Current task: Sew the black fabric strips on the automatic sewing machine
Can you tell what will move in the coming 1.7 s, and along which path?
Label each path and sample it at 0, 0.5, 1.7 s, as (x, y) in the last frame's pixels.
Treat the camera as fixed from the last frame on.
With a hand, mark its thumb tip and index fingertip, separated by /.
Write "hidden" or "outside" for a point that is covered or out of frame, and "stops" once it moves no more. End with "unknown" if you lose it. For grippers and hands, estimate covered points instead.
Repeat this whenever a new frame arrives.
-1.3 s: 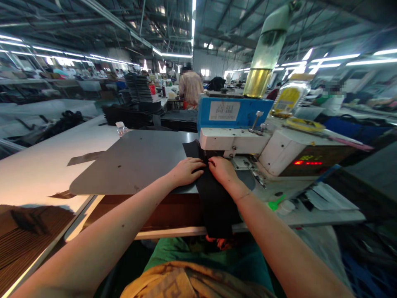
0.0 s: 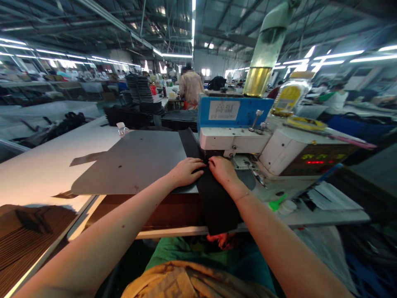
black fabric strip: (214, 189) (211, 184) (193, 148)

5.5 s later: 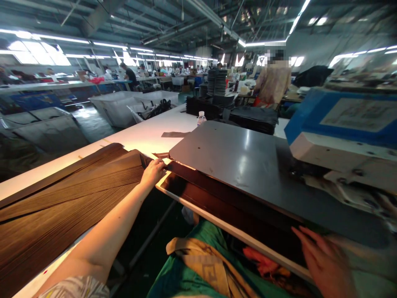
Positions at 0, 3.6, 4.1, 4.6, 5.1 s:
black fabric strip: hidden hidden outside (304, 233) (302, 237)

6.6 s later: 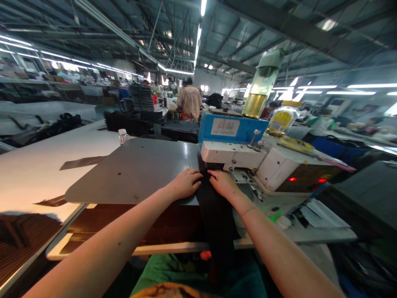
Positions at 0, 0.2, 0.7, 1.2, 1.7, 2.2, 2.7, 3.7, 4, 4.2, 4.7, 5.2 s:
black fabric strip: (218, 218) (218, 217) (216, 213) (215, 209) (215, 205) (214, 201) (213, 196) (211, 192) (205, 180) (199, 166) (192, 156) (187, 151)

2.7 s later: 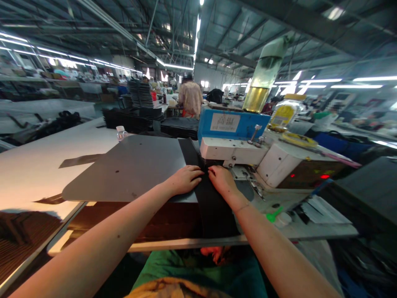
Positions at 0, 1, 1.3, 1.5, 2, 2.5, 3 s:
black fabric strip: (212, 193) (210, 190) (204, 178) (197, 163) (191, 153) (185, 148) (189, 173)
right hand: (209, 171)/(207, 170) (210, 171)/(207, 170) (209, 171)/(208, 171) (210, 171)/(208, 171) (210, 171)/(209, 173) (211, 171)/(209, 173) (220, 202)/(213, 204)

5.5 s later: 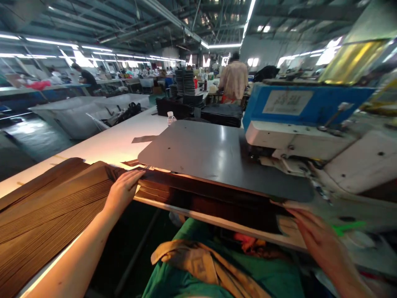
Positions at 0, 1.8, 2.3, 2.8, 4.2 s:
black fabric strip: hidden (86, 185) (117, 181) (205, 170) (258, 204)
left hand: (140, 181)/(147, 173) (97, 185)/(86, 180) unknown

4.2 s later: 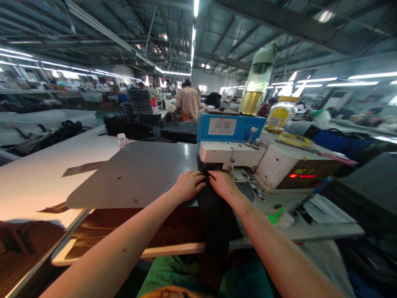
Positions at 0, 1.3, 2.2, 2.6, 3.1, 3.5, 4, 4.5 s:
black fabric strip: (218, 219) (216, 213) (215, 208) (214, 202) (213, 196) (214, 198) (212, 194) (205, 180)

